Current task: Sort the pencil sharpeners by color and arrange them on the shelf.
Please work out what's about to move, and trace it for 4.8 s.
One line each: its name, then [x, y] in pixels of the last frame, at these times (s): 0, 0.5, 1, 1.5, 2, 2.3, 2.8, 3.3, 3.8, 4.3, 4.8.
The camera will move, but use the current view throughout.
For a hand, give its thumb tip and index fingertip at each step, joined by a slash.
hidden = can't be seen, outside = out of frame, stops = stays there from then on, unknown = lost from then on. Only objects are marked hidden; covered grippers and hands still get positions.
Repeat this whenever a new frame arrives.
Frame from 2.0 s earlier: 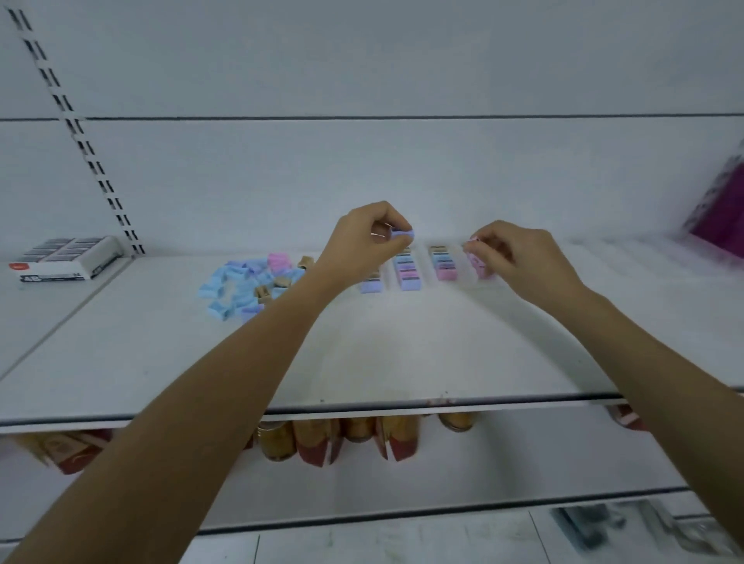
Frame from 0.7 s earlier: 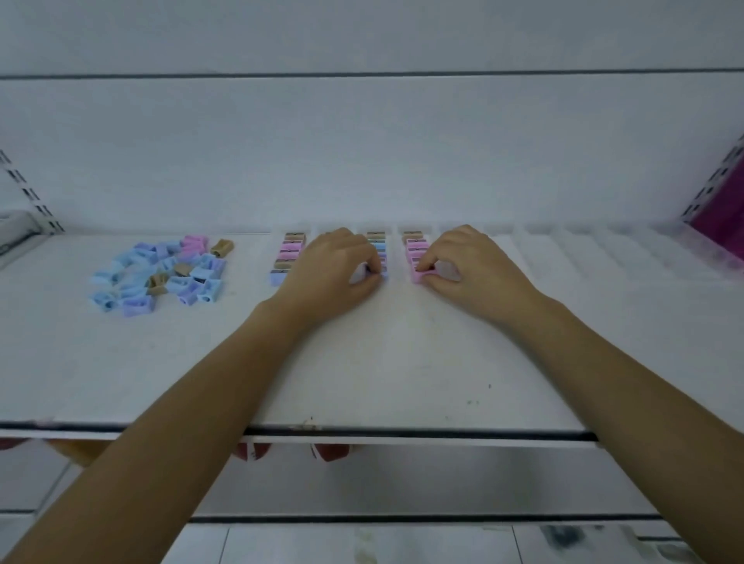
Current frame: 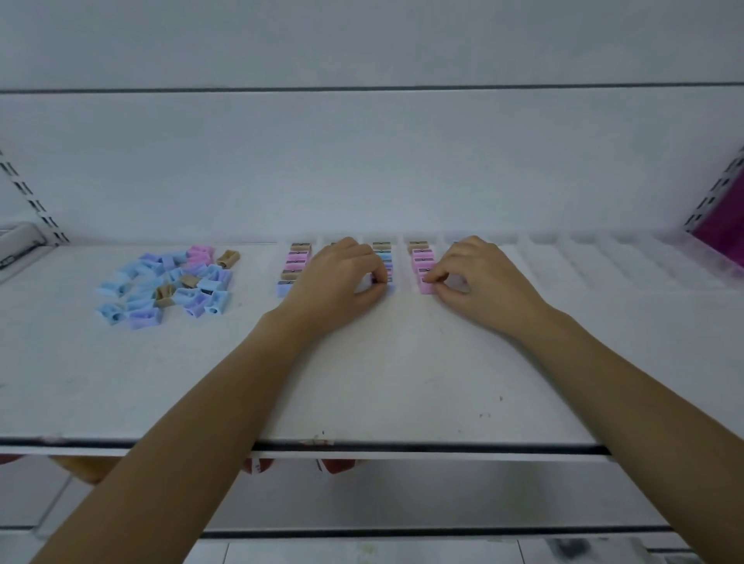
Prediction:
purple pencil sharpener: hidden hidden hidden hidden hidden hidden hidden [179, 252] [186, 245] [167, 232] [164, 221]
purple pencil sharpener: hidden hidden hidden hidden hidden hidden hidden [171, 259] [173, 259] [171, 241] [160, 228]
left hand: [385, 281]/[375, 288] [380, 283]/[375, 287] [388, 275]/[379, 277] [387, 272]/[378, 274] [386, 273]/[377, 276] [344, 233]/[344, 236] [156, 230]/[176, 223] [150, 260]/[162, 243] [146, 245]/[162, 233] [124, 230]/[136, 215] [125, 228]/[131, 212]
right hand: [439, 283]/[429, 284] [439, 282]/[428, 283] [442, 271]/[429, 273] [443, 263]/[429, 259] [443, 259]/[427, 260] [435, 255]/[416, 245] [239, 259]/[229, 241] [165, 253]/[185, 259] [169, 261]/[174, 254] [173, 246]/[161, 219] [152, 232]/[150, 222]

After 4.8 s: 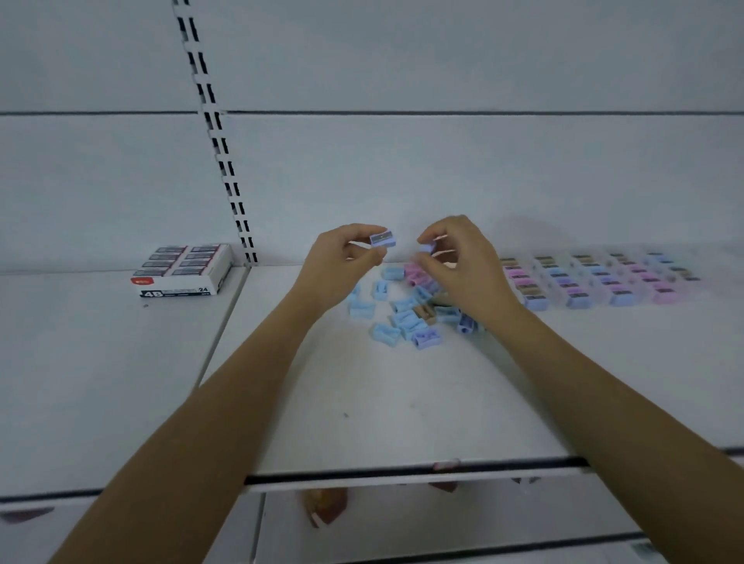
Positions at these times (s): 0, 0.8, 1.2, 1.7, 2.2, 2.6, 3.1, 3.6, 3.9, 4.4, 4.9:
purple pencil sharpener: [382, 240] [674, 253] [704, 242] [696, 279] [701, 291] [711, 296] stops
purple pencil sharpener: [428, 248] outside outside outside outside outside outside [727, 254] [729, 253] [732, 251] [739, 252]
left hand: [382, 248]/[388, 232] [679, 260]/[683, 254] [725, 243]/[728, 235] [713, 281]/[702, 271] [714, 292]/[696, 295] [723, 288]/[695, 295] [695, 245]/[674, 236] [696, 257]/[672, 245] [697, 257]/[672, 246] [698, 250]/[673, 235] [668, 238]/[653, 231]
right hand: [415, 252]/[419, 242] outside outside outside outside/[742, 238] outside/[728, 240] [705, 234]/[693, 224] [689, 249]/[681, 250] [691, 250]/[683, 250] [701, 245]/[689, 241] [710, 241]/[683, 246]

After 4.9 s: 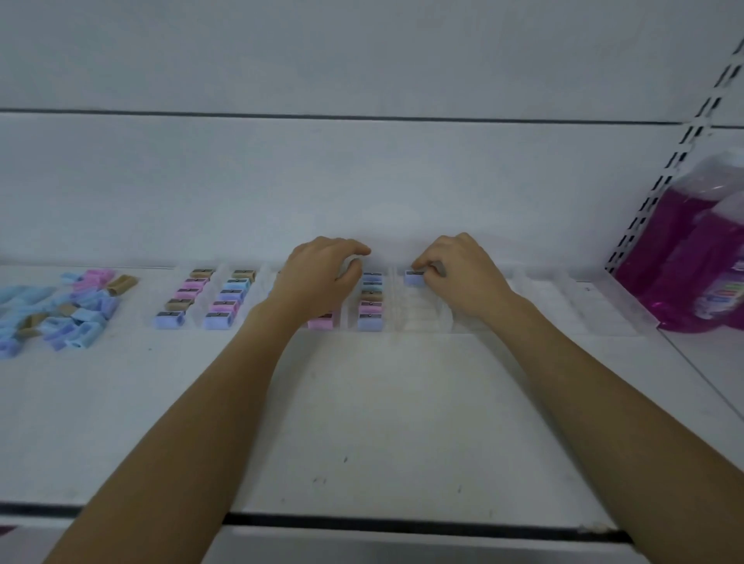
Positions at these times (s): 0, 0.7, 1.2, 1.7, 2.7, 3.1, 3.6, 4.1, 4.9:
light blue pencil sharpener: hidden hidden hidden hidden outside outside [2, 253] outside [132, 274]
light blue pencil sharpener: hidden hidden hidden hidden hidden outside outside outside [126, 383]
left hand: [358, 257]/[368, 248] [403, 297]/[398, 281] [406, 301]/[398, 281] [396, 282]/[391, 264] outside outside/[16, 283] [1, 250]/[23, 237] outside [169, 265]/[189, 248]
right hand: [430, 262]/[413, 267] [404, 274]/[408, 271] [406, 276]/[412, 275] [420, 264]/[413, 259] [28, 308]/[34, 286] [0, 291]/[14, 282] [4, 269]/[5, 247] outside [186, 358]/[174, 350]

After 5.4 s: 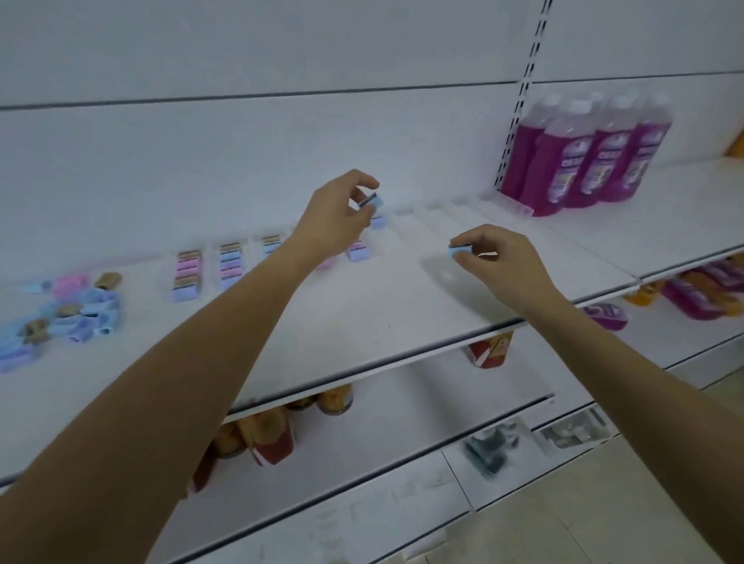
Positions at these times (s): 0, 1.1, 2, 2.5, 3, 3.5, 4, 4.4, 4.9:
light blue pencil sharpener: [370, 201] [409, 215] stops
light blue pencil sharpener: [460, 249] [435, 211] stops
light blue pencil sharpener: hidden hidden hidden hidden hidden hidden hidden [12, 322] outside
left hand: [372, 201]/[378, 184] [406, 207]/[405, 203] [400, 204]/[400, 208] [403, 198]/[400, 201] [333, 154]/[329, 152] outside outside outside outside
right hand: [453, 249]/[448, 245] [434, 211]/[429, 207] [435, 200]/[424, 205] [437, 197]/[428, 200] [394, 191]/[374, 182] [155, 309]/[128, 292] [11, 338]/[5, 326] [11, 312]/outside outside

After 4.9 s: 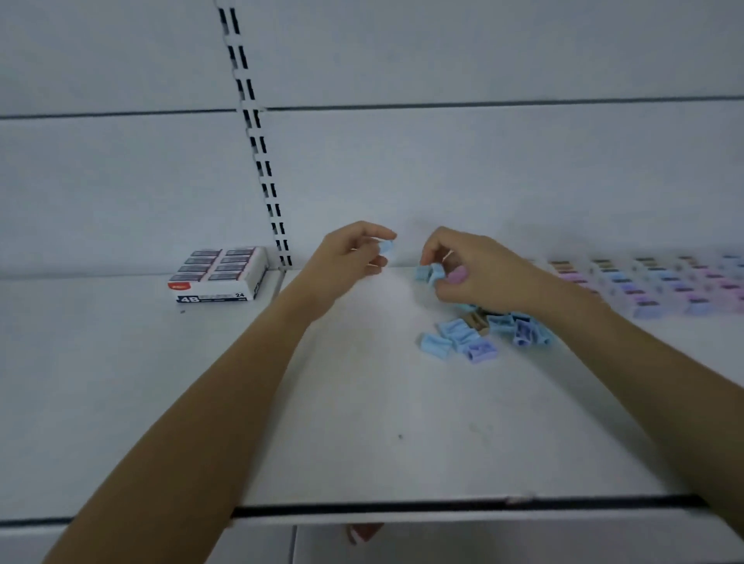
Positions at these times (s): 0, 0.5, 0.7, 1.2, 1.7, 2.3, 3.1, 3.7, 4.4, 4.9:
light blue pencil sharpener: [386, 248] [413, 252] [431, 257] [544, 255] outside outside outside outside outside outside
light blue pencil sharpener: [437, 273] [459, 282] [467, 285] [612, 309] outside outside outside outside stops
left hand: [379, 245]/[397, 239] [418, 254]/[426, 247] [425, 249]/[436, 238] [543, 261]/[554, 247] outside outside outside outside outside outside
right hand: [436, 285]/[422, 267] [462, 286]/[459, 274] [464, 289]/[466, 275] [601, 313]/[589, 294] outside outside outside outside outside outside

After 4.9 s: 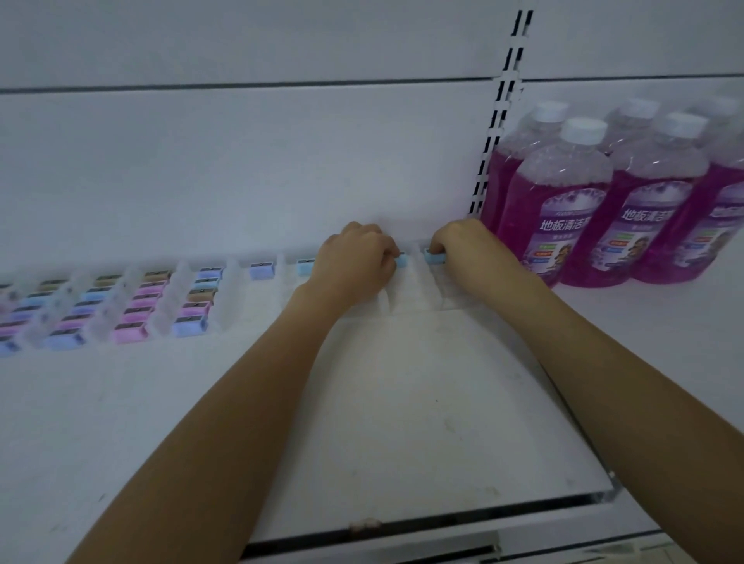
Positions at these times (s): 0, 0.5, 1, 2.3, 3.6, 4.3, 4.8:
light blue pencil sharpener: outside outside outside outside outside outside [195, 226]
purple pencil sharpener: hidden hidden hidden outside outside [11, 491] [274, 370]
left hand: [386, 246]/[396, 244] [357, 195]/[367, 188] [83, 208]/[108, 197] outside outside outside [197, 227]/[207, 219]
right hand: [464, 251]/[440, 252] [453, 232]/[417, 205] [184, 314]/[167, 288] outside outside [19, 486]/outside [268, 367]/[260, 361]

